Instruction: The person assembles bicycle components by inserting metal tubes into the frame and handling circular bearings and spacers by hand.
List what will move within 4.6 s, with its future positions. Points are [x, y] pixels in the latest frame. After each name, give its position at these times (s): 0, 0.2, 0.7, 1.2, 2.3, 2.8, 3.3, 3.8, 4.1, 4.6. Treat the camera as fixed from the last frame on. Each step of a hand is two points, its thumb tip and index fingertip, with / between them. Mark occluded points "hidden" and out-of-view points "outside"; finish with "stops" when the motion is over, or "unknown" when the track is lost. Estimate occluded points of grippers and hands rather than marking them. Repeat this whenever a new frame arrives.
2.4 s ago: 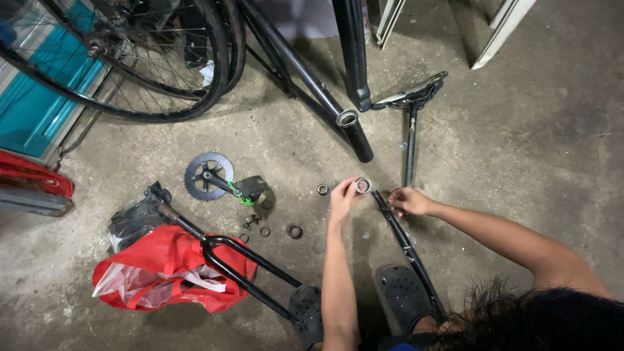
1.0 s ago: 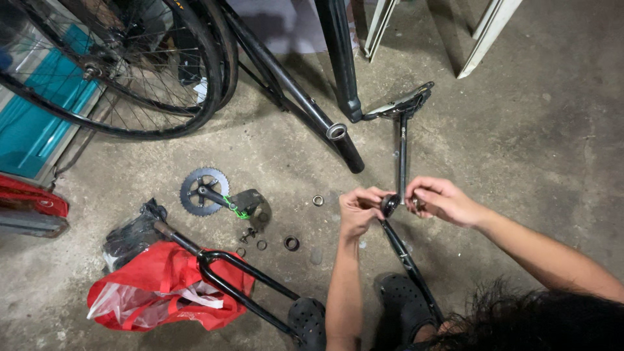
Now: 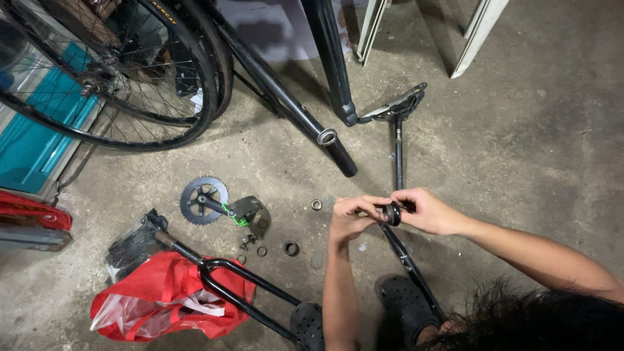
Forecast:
black headset bearing cup: [392, 213] [394, 214] [388, 205] [381, 213] [384, 191] [381, 190] [384, 190] [380, 182] [352, 199] [316, 205]
thin dark spacer ring: hidden hidden hidden hidden hidden hidden hidden hidden [388, 205] [338, 227]
left hand: [383, 216]/[376, 214] [385, 216]/[381, 215] [382, 210]/[375, 209] [374, 216]/[366, 216] [368, 194]/[382, 175] [366, 191]/[377, 182] [372, 193]/[379, 186] [367, 184]/[376, 175] [338, 193]/[351, 188] [302, 202]/[314, 193]
right hand: [391, 214]/[392, 212] [389, 217]/[390, 214] [397, 207]/[388, 209] [408, 229]/[403, 221] [385, 204]/[385, 193] [386, 205]/[386, 195] [384, 203]/[388, 193] [384, 206]/[384, 189] [387, 213]/[380, 203] [342, 231]/[337, 229]

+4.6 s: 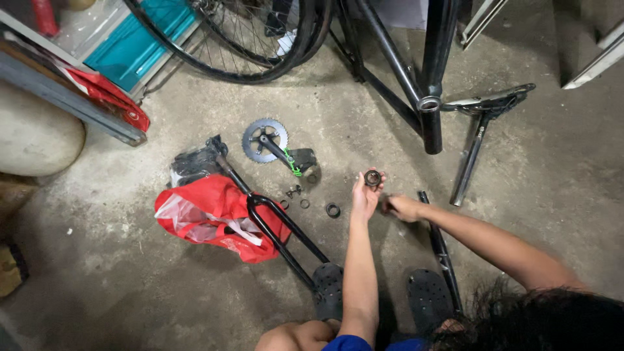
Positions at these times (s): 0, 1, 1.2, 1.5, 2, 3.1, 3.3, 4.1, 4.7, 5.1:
black headset bearing cup: [372, 178] [425, 192] [437, 185] [434, 172] [444, 173] [444, 172] [444, 170] [446, 170] [445, 170] [434, 168]
thin dark spacer ring: [386, 207] [387, 185] stops
left hand: [360, 171]/[374, 166] [413, 194]/[418, 188] [428, 195]/[428, 182] [425, 178]/[430, 161] [441, 183]/[438, 168] [441, 180]/[437, 166] [438, 177]/[436, 162] [440, 176]/[440, 160] [435, 169]/[438, 160] [421, 163]/[430, 160]
right hand: [388, 211]/[384, 208] [436, 199]/[431, 182] [446, 192]/[444, 171] [446, 179]/[446, 161] [453, 173]/[450, 160] [450, 175]/[453, 164] [452, 174]/[452, 159] [453, 174]/[455, 157] [452, 175]/[453, 158] [460, 170]/[455, 156]

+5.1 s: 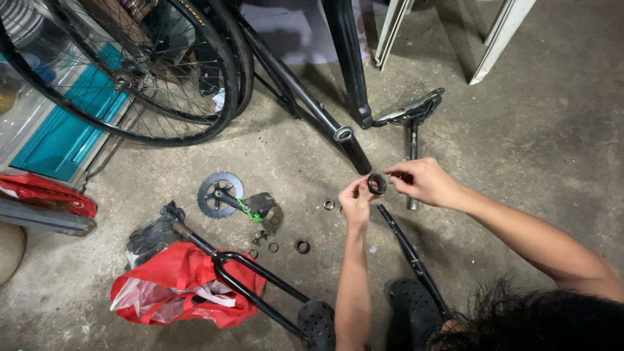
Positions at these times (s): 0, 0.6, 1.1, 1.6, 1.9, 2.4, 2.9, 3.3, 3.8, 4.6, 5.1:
black headset bearing cup: [376, 184] [383, 187] [381, 188] [372, 193] [375, 197] [383, 202] [395, 199] [393, 197] [388, 192] [391, 187] [392, 187]
left hand: [363, 183]/[372, 177] [372, 183]/[380, 181] [371, 178]/[381, 183] [364, 187]/[368, 182] [371, 191]/[373, 184] [368, 198]/[381, 191] [381, 200]/[394, 189] [381, 192]/[394, 188] [371, 186]/[386, 182] [374, 182]/[384, 175] [384, 187]/[387, 176]
right hand: [394, 182]/[387, 170] [386, 186]/[383, 174] [385, 190]/[384, 178] [401, 191]/[399, 182] [416, 191]/[415, 195] [405, 219]/[408, 207] [405, 212]/[404, 202] [398, 213]/[401, 200] [396, 214]/[396, 199] [406, 184]/[396, 178] [404, 186]/[399, 182]

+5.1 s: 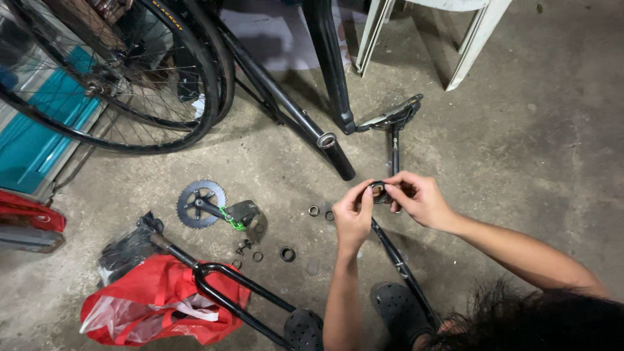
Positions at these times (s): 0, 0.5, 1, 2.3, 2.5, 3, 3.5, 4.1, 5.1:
black headset bearing cup: [378, 191] [375, 190] [363, 187] [347, 225] [353, 241] [354, 229] [349, 221] [344, 202] [348, 197]
left hand: [370, 191]/[372, 180] [363, 188]/[368, 178] [356, 198]/[355, 175] [347, 218]/[349, 220] [357, 218]/[359, 228] [351, 218]/[357, 222] [347, 220]/[346, 208] [337, 203]/[342, 192] [334, 190]/[351, 190]
right hand: [389, 190]/[385, 186] [394, 185]/[384, 181] [394, 193]/[393, 187] [390, 198]/[389, 192] [383, 227]/[379, 218] [373, 235]/[378, 233] [359, 232]/[352, 211] [353, 212]/[349, 206] [373, 207]/[368, 187]

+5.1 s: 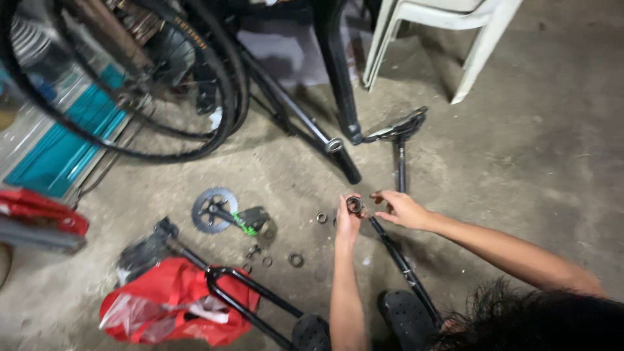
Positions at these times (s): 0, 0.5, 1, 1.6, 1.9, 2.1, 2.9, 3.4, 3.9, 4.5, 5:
black headset bearing cup: [354, 205] [361, 200] [365, 202] [379, 197] [377, 195] [378, 193] [383, 195] [385, 194] [383, 200] [388, 204] [390, 204]
left hand: [341, 198]/[357, 198] [344, 194]/[359, 192] [350, 192]/[364, 190] [371, 197]/[381, 184] [371, 196]/[374, 178] [373, 196]/[374, 180] [381, 201]/[380, 184] [380, 200]/[379, 186] [363, 191]/[379, 196] [375, 189]/[386, 198] [376, 193]/[385, 199]
right hand: [379, 214]/[374, 195] [419, 163]/[383, 175] [413, 168]/[381, 183] [392, 196]/[388, 191] [390, 197]/[385, 190] [390, 197]/[384, 186] [390, 195]/[387, 186] [394, 193]/[392, 183] [396, 196]/[392, 187] [394, 202]/[387, 190] [393, 203]/[386, 192]

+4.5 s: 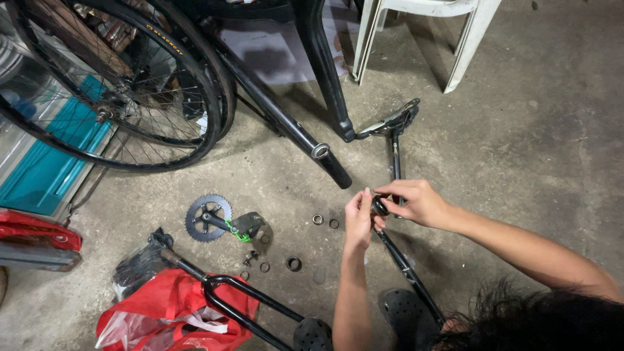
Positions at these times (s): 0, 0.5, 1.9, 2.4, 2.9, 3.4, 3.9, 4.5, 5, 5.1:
left hand: [366, 189]/[378, 197] [367, 193]/[377, 198] [378, 198]/[376, 202] [372, 194]/[376, 202] [370, 191]/[377, 201] [374, 192]/[380, 203] [370, 193]/[379, 197] [355, 191]/[377, 198] stops

